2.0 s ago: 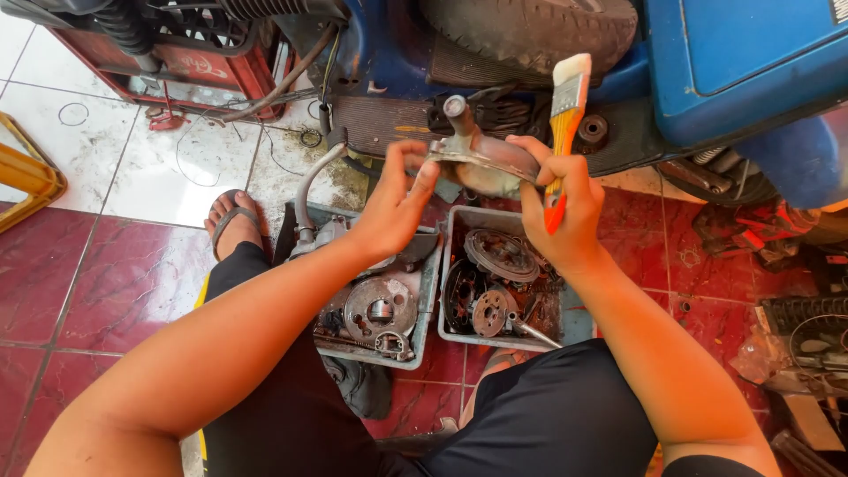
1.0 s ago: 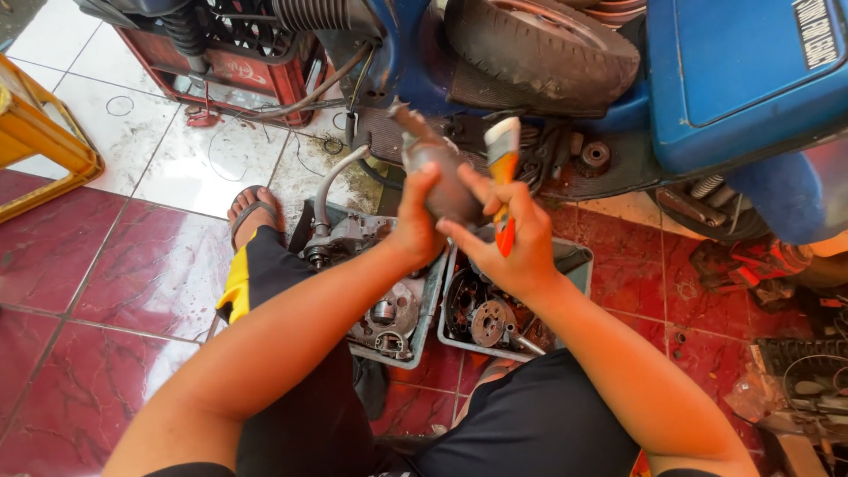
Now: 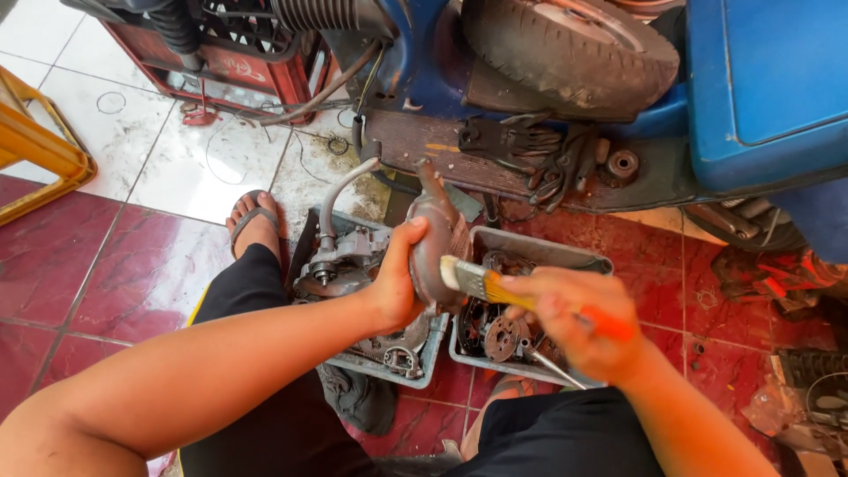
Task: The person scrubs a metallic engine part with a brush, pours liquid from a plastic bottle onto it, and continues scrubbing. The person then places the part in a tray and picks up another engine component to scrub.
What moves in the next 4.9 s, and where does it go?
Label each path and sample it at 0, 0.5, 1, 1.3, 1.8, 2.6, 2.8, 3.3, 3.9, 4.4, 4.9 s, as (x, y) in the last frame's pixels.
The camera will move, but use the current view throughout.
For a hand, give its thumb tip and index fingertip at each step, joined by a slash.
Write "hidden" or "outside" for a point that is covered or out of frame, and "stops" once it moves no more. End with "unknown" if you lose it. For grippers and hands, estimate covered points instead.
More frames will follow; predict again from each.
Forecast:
round metal engine cover: (439, 245) (442, 255) (453, 260) (468, 279) (461, 247) (447, 235) (446, 241) (453, 248) (458, 253) (458, 250) (467, 265)
paintbrush with yellow and orange handle: (519, 293) (519, 259) (539, 285) (528, 276) (527, 306) (512, 303) (544, 267) (559, 246) (566, 238) (529, 267) (611, 225)
left hand: (417, 220)/(463, 250) (440, 221)/(462, 255) (451, 234)/(454, 204) (458, 235)/(500, 243) (428, 209)/(502, 251) (431, 206)/(463, 217) (433, 194)/(476, 224) (435, 219)/(476, 233) (454, 229)/(480, 215) (477, 241)/(446, 201) (467, 253)/(499, 221)
right hand: (552, 302)/(508, 285) (536, 274)/(499, 246) (542, 280)/(527, 280) (522, 285)/(511, 275) (532, 323)/(505, 314) (517, 309)/(497, 311) (552, 279)/(536, 272) (571, 250)/(552, 240) (586, 247)/(561, 233) (536, 276)/(517, 261) (648, 243)/(622, 221)

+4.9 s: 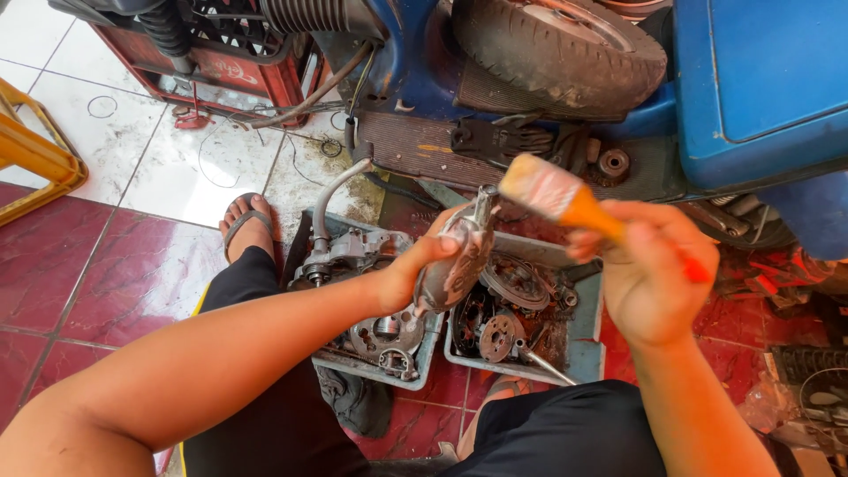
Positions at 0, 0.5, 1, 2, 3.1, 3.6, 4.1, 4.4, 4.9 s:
round metal engine cover: (456, 260) (454, 274) (441, 245) (434, 230) (423, 218) (431, 218) (437, 223) (433, 227) (414, 215)
paintbrush with yellow and orange handle: (596, 216) (564, 229) (548, 241) (519, 279) (507, 296) (508, 284) (507, 304) (504, 306) (511, 301)
left hand: (454, 246)/(488, 215) (442, 261)/(487, 248) (426, 220)/(481, 225) (415, 196)/(448, 247) (390, 189)/(438, 194) (432, 195)/(413, 177) (444, 205)/(413, 184) (423, 200)/(445, 195) (367, 182)/(422, 182)
right hand: (633, 233)/(607, 211) (599, 224)/(565, 214) (569, 247)/(544, 240) (544, 280)/(514, 273) (519, 305)/(491, 297) (522, 284)/(501, 279) (516, 305)/(485, 301) (519, 311)/(489, 307) (523, 314)/(489, 298)

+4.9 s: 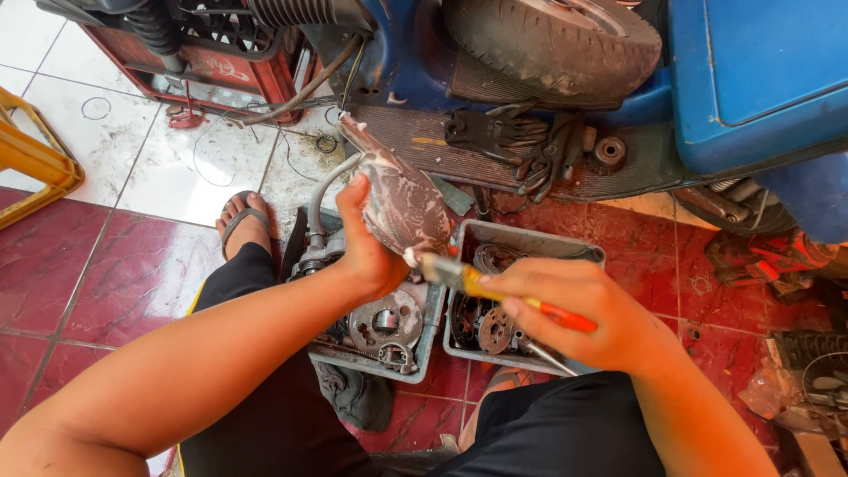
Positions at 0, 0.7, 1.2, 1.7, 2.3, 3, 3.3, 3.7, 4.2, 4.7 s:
round metal engine cover: (404, 208) (419, 212) (418, 196) (415, 198) (428, 223) (430, 218) (432, 215) (483, 299) (506, 305) (499, 297)
paintbrush with yellow and orange handle: (497, 290) (537, 241) (536, 218) (528, 234) (547, 226) (550, 207) (543, 219) (532, 241) (509, 253) (494, 240)
left hand: (354, 175)/(411, 174) (385, 179)/(455, 184) (421, 187)/(431, 175) (416, 173)/(414, 177) (433, 259)/(439, 224) (429, 254)/(430, 215) (424, 250)/(426, 206) (458, 316)/(489, 303) (482, 330)/(499, 310) (486, 328)/(495, 308)
right hand: (509, 303)/(475, 288) (552, 244)/(531, 234) (547, 227)/(523, 212) (541, 246)/(514, 233) (562, 234)/(540, 219) (574, 202)/(548, 194) (554, 212)/(539, 207) (542, 240)/(536, 230) (724, 321)/(728, 281) (702, 457)/(746, 407)

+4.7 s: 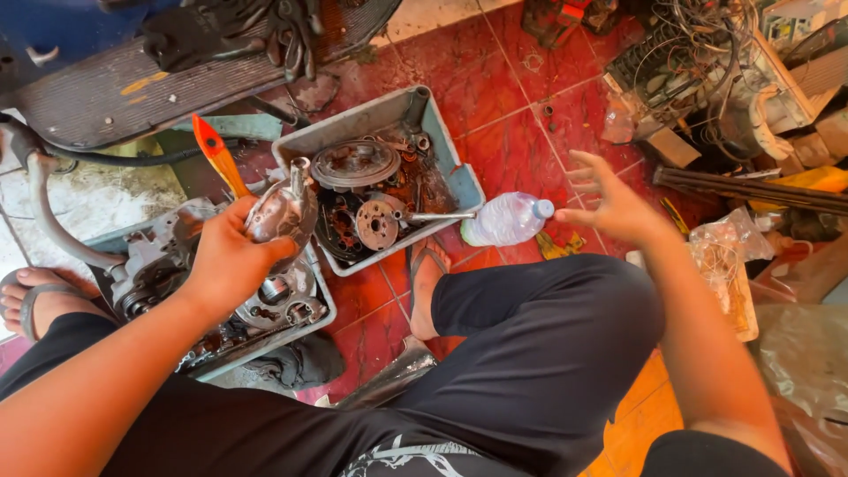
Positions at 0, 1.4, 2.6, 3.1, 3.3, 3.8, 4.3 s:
round metal engine cover: (282, 215) (23, 218) (173, 255) (132, 218) (110, 225) (146, 236) (152, 237)
paintbrush with yellow and orange handle: (223, 162) outside (42, 190) outside outside (14, 180) (33, 179)
clear plastic bottle with blue cap: (505, 220) outside (320, 49) outside (313, 108) (369, 198) (362, 197)
left hand: (291, 254)/(288, 228) (31, 203)/(2, 188) (114, 192)/(167, 198) (85, 183)/(128, 197) (60, 190)/(104, 204) (120, 204)/(142, 221) (102, 199)/(145, 224)
right hand: (556, 221)/(571, 155) outside outside (232, 66)/(218, 3) (283, 162)/(281, 129) (323, 226)/(321, 195) (317, 215)/(338, 182)

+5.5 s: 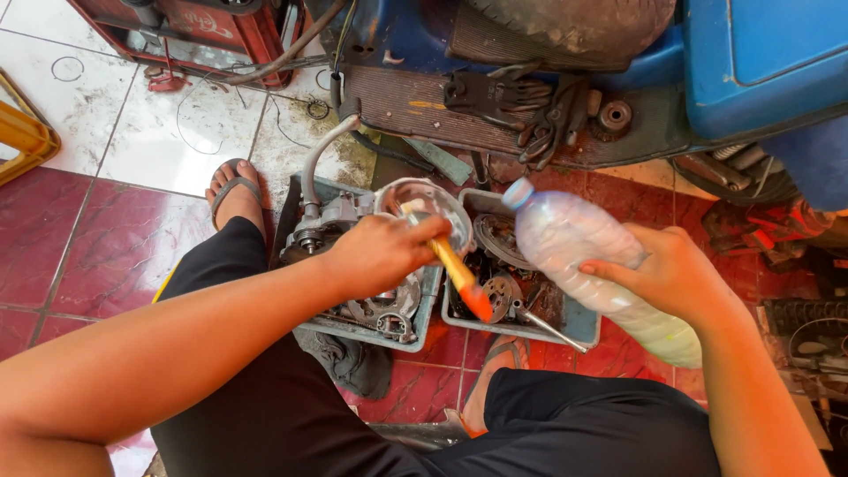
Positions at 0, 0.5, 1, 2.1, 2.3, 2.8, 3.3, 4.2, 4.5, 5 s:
round metal engine cover: (424, 221) (460, 248) (457, 244) (460, 242) (460, 243) (460, 243) (467, 237) (529, 264) (524, 263) (503, 256)
paintbrush with yellow and orange handle: (449, 260) (454, 301) (456, 301) (457, 300) (457, 301) (460, 301) (462, 297) (509, 313) (505, 309) (482, 308)
clear plastic bottle with blue cap: (606, 272) (610, 291) (610, 290) (619, 285) (619, 286) (622, 286) (610, 280) (643, 349) (647, 348) (625, 338)
left hand: (427, 253)/(437, 248) (441, 285)/(451, 277) (438, 276)/(412, 291) (443, 279)/(421, 288) (443, 279)/(422, 288) (445, 282)/(423, 289) (452, 274)/(488, 278) (492, 296)/(484, 305) (489, 294)/(478, 301) (460, 286)/(469, 289)
right hand: (587, 271)/(606, 263) (577, 298)/(601, 271) (579, 297)/(605, 271) (585, 294)/(624, 276) (585, 295)/(625, 278) (587, 293)/(623, 276) (592, 290)/(642, 281) (647, 334)/(679, 348) (672, 356)/(707, 371) (544, 383)/(531, 333)

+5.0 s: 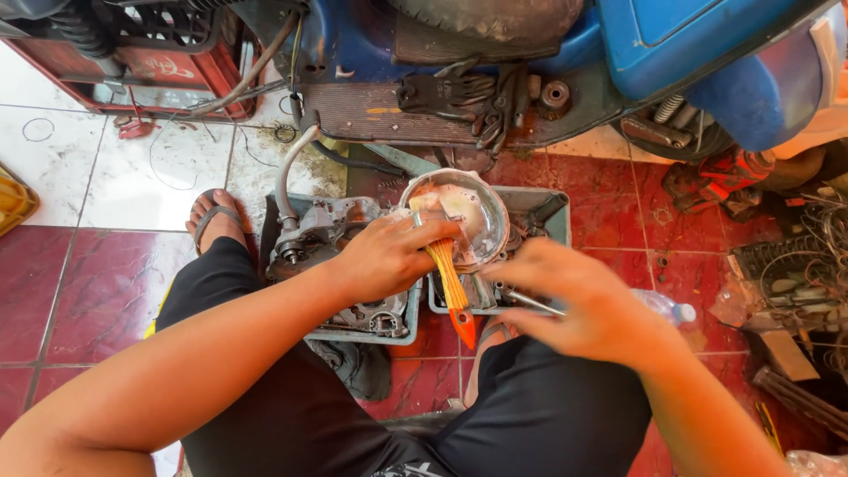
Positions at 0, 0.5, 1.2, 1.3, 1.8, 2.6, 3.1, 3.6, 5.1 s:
round metal engine cover: (456, 220) (428, 199) (440, 177) (439, 179) (424, 205) (438, 228) stops
paintbrush with yellow and orange handle: (445, 269) (485, 178) (505, 153) (502, 154) (516, 147) (494, 202) (488, 212) (492, 208) (496, 213)
left hand: (422, 252)/(431, 255) (416, 236)/(412, 247) (386, 163)/(372, 135) (383, 151)/(390, 151) (376, 190)/(381, 179) (410, 191)/(427, 194) (405, 193)/(423, 202) (412, 190)/(428, 197) (407, 188)/(423, 195)
right hand: (501, 316)/(480, 273) (477, 212)/(471, 209) (481, 168)/(495, 157) (483, 169)/(495, 161) (495, 158)/(489, 165) (475, 193)/(472, 203) (467, 201)/(468, 222) (472, 199)/(465, 209) (476, 206)/(475, 226)

